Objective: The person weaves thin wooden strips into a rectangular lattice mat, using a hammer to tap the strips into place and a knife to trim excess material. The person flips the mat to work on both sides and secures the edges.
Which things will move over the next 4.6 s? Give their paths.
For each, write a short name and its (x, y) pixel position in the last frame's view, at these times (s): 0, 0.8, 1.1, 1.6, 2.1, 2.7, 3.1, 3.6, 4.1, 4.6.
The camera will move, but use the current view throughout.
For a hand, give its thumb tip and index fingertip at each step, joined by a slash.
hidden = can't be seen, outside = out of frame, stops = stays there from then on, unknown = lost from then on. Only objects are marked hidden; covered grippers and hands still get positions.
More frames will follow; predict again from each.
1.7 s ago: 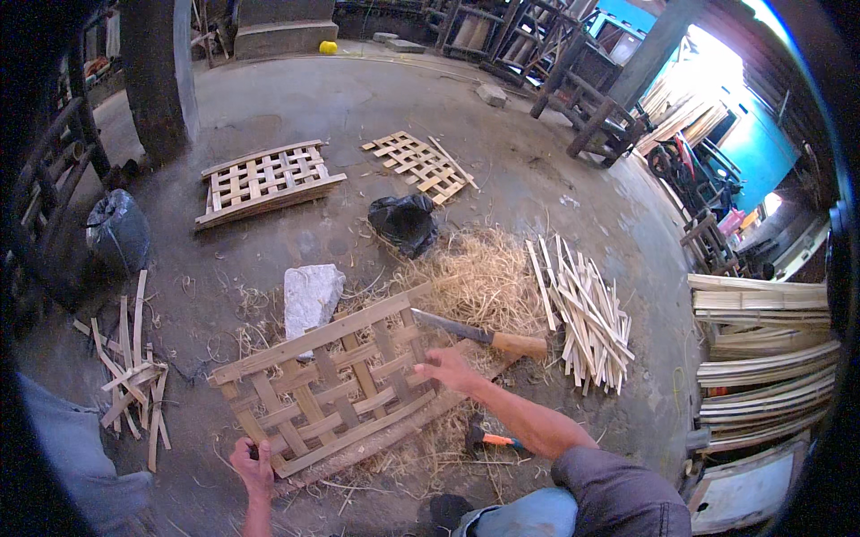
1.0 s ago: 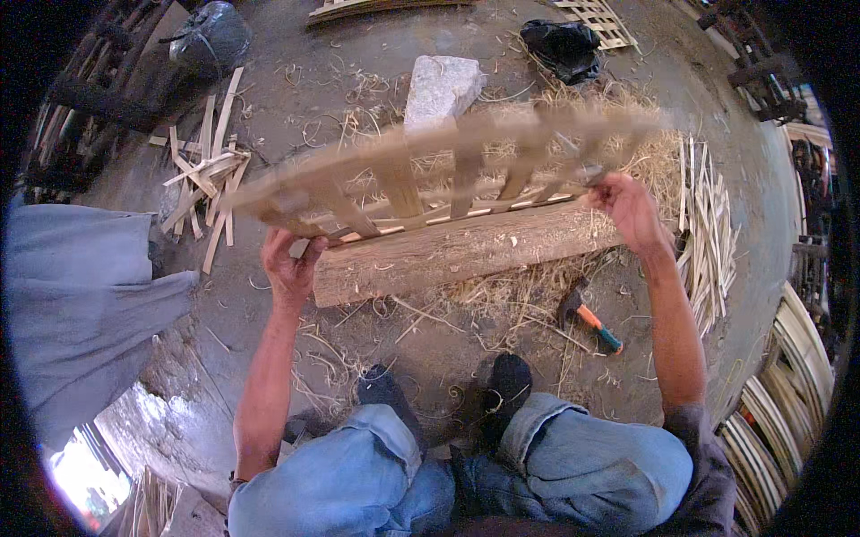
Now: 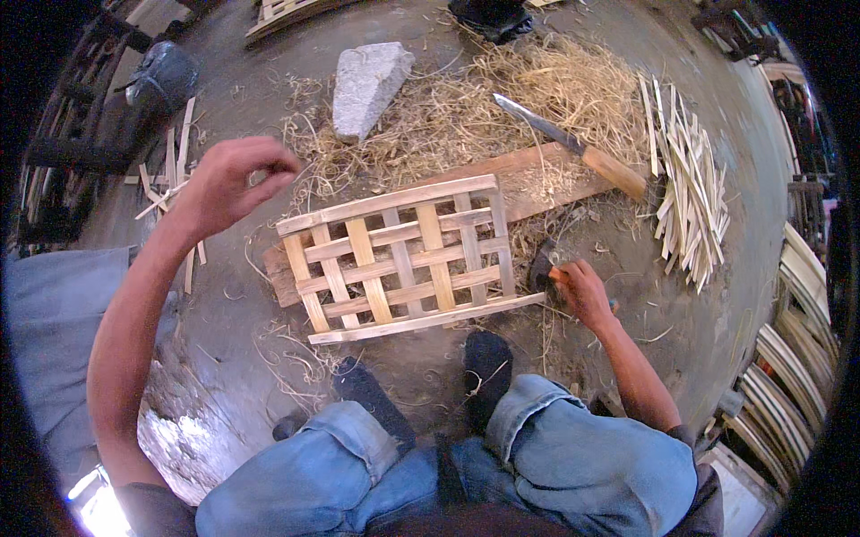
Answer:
woven bamboo lattice mat: (400, 260) (413, 262) stops
claw hammer with orange and green handle: (551, 274) (555, 199) (547, 209) (534, 200) (541, 200) (519, 193) (518, 196) (510, 191) stops
left hand: (285, 185)/(288, 175) (471, 190)/(455, 180) (467, 189)/(450, 176) (464, 194)/(445, 180) (465, 193)/(443, 178) (464, 195)/(443, 179) (458, 193)/(440, 177) (455, 195)/(438, 178) (457, 194)/(434, 177) (455, 194)/(431, 176)
right hand: (562, 288)/(565, 272) (556, 212)/(560, 211) (544, 211)/(537, 219) (531, 198)/(522, 211) (533, 201)/(524, 213) (524, 200)/(526, 207) (517, 207)/(522, 203) (516, 205)/(518, 199) (512, 199)/(517, 193) (510, 200)/(514, 198)

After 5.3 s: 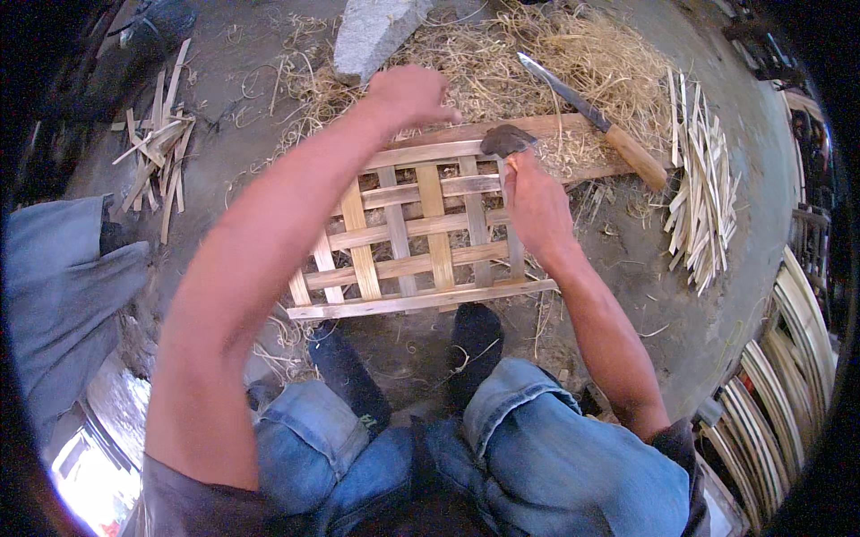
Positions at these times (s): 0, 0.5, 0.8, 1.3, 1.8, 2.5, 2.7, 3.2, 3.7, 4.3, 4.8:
woven bamboo lattice mat: (410, 230) (393, 232) (394, 234) (396, 236) (393, 237) (397, 241) (397, 240) (396, 241) (410, 236) (409, 238) (391, 238)
claw hammer with orange and green handle: (511, 156) (471, 156) (474, 160) (466, 162) (468, 158) (459, 166) (457, 169) (457, 166) (540, 175) (527, 160) (512, 183)
left hand: (449, 125)/(425, 104) (391, 162)/(373, 146) (396, 164)/(387, 147) (397, 164)/(384, 146) (397, 164)/(380, 147) (403, 169)/(383, 145) (401, 168)/(382, 145) (391, 170)/(372, 143) (442, 159)/(435, 112) (471, 163)/(447, 116) (442, 147)/(426, 101)
right hand: (510, 172)/(516, 165) (474, 171)/(483, 163) (469, 176)/(477, 161) (465, 181)/(473, 167) (465, 175)/(472, 159) (462, 183)/(471, 181) (455, 185)/(467, 180) (461, 179)/(470, 178) (536, 183)/(543, 180) (528, 173)/(535, 174) (513, 195)/(519, 200)

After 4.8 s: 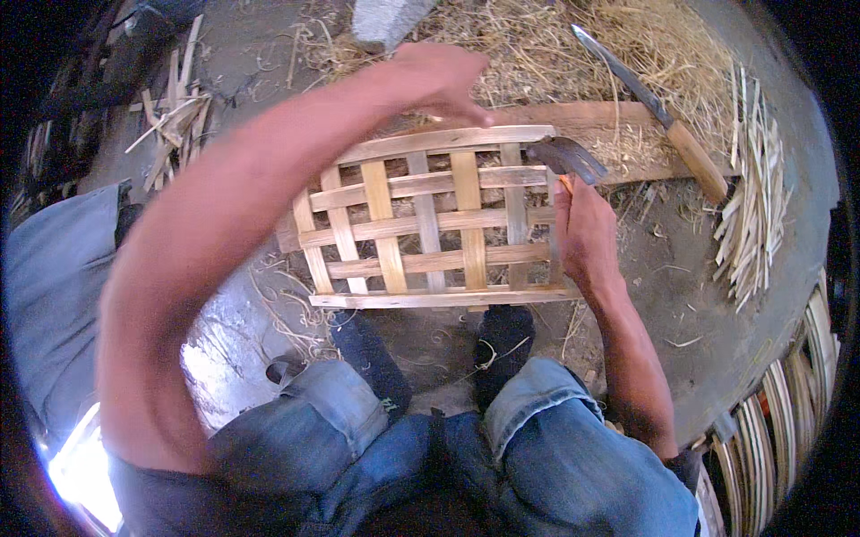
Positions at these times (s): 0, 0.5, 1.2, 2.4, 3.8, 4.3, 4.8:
woven bamboo lattice mat: (429, 222) (434, 221) (514, 196) (517, 204) stops
claw hammer with orange and green handle: (566, 175) (584, 181) (650, 123) (499, 119) (510, 116) (511, 120) (506, 129)
left hand: (490, 126)/(474, 73) (352, 149)/(349, 141) (429, 137)/(420, 126) (443, 145)/(409, 135) stops
right hand: (566, 188)/(571, 193) (579, 188)/(587, 188) (639, 131)/(638, 139) (496, 134)/(507, 124) (509, 138)/(523, 130) (498, 140)/(513, 131) (509, 145)/(522, 147)

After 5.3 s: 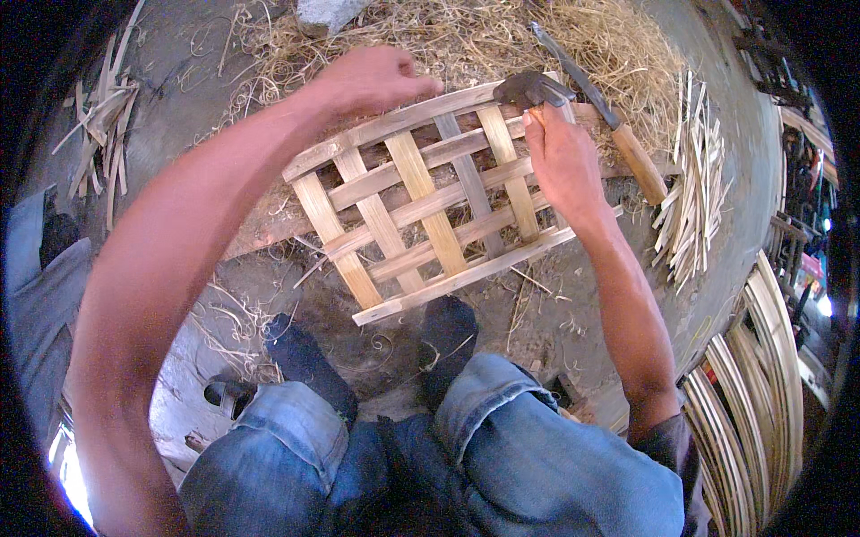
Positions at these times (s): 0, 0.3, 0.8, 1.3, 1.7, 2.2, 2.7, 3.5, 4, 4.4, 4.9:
woven bamboo lattice mat: (438, 199) (437, 208) (435, 222) (436, 221) (441, 218) (441, 216) (442, 219) (427, 221) (421, 221) (424, 222) (432, 221)
claw hammer with orange and green handle: (535, 107) (533, 119) (541, 126) (538, 119) (522, 124) (528, 121) (383, 156) (348, 150) (368, 138) (372, 149) (366, 166)
left hand: (432, 97)/(400, 87) (454, 112)/(439, 98) (456, 124)/(441, 107) (457, 124)/(432, 104) (446, 116)/(425, 96) (301, 166)/(294, 137) (300, 170)/(290, 142) (322, 176)/(304, 139) stops
right hand: (531, 118)/(539, 120) (529, 129)/(535, 137) (527, 135)/(536, 136) (523, 135)/(530, 140) (521, 142)/(529, 150) (526, 137)/(527, 135) (406, 181)/(408, 164) (356, 175)/(372, 151) (365, 175)/(383, 150) (374, 174)/(391, 167) (360, 180)/(370, 167)

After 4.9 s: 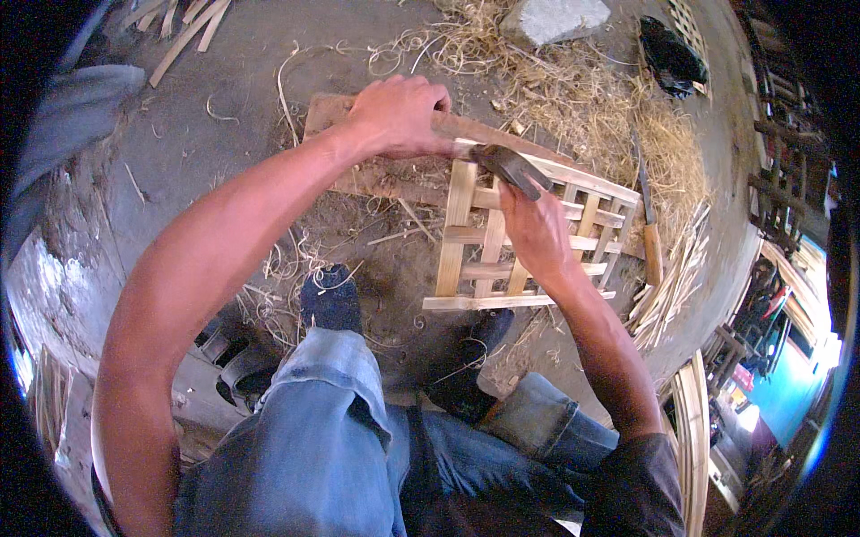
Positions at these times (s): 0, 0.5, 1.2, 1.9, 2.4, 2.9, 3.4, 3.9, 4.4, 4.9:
woven bamboo lattice mat: (524, 238) (519, 241) (522, 237) (523, 244) (530, 245) (510, 247) (513, 246) (511, 248) (510, 249) (525, 242)
claw hammer with orange and green handle: (511, 175) (510, 177) (526, 165) (557, 215) (606, 226) (591, 220) (594, 215) (593, 212) (579, 209) (641, 220)
left hand: (448, 155)/(434, 112) (450, 153)/(434, 113) (445, 151)/(431, 110) (440, 148)/(430, 112) (583, 182)/(571, 143) (558, 180)/(543, 147) (556, 181)/(540, 147) (555, 178)/(538, 146) (554, 179)/(539, 143) (564, 178)/(547, 131)
right hand: (505, 184)/(508, 176) (503, 196)/(503, 190) (511, 190)/(510, 184) (554, 228)/(553, 215) (606, 241)/(607, 234) (594, 234)/(596, 224) (596, 229)/(596, 228) (597, 221)/(592, 227) (595, 222)/(592, 225) (647, 226)/(649, 222)

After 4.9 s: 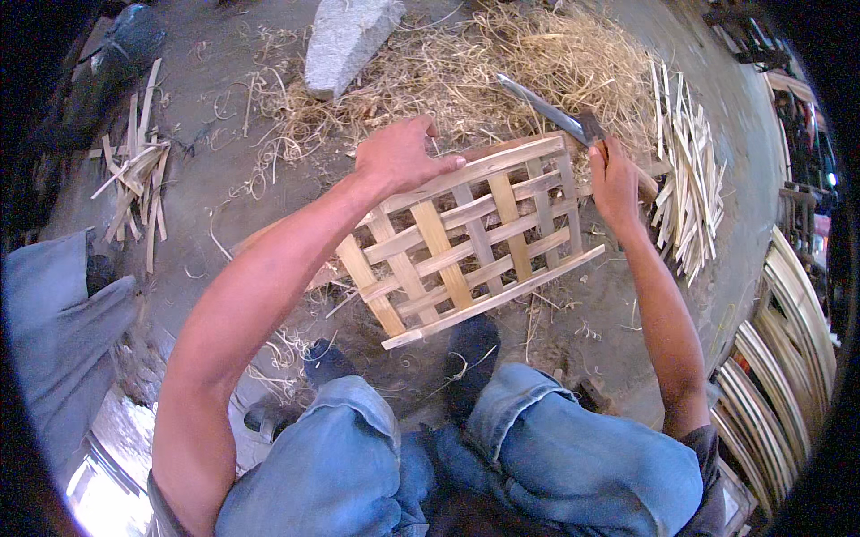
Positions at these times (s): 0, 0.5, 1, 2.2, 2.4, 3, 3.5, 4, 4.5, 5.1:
woven bamboo lattice mat: (462, 246) (461, 254) (459, 260) (459, 255) (473, 252) (468, 248) (467, 252) (479, 254) (442, 229) (404, 259)
claw hammer with orange and green handle: (595, 141) (490, 186) (466, 184) (531, 123) (556, 114) (554, 122) (554, 122) (554, 122) (554, 122) (550, 116)
left hand: (457, 166)/(423, 134) (403, 197)/(379, 162) (405, 197)/(379, 165) (399, 197)/(372, 166) (409, 196)/(380, 165) (351, 248)/(362, 213) (355, 278)/(381, 263) (348, 280)/(377, 262) (291, 265)/(313, 249) (312, 265)/(319, 253)
right hand: (595, 145)/(599, 138) (485, 204)/(494, 196) (461, 205)/(468, 195) (518, 145)/(526, 144) (566, 117)/(566, 110) (583, 210)/(585, 224) (588, 199)/(598, 220) (608, 190)/(615, 205) (582, 177)/(587, 181) (573, 135)/(576, 121)

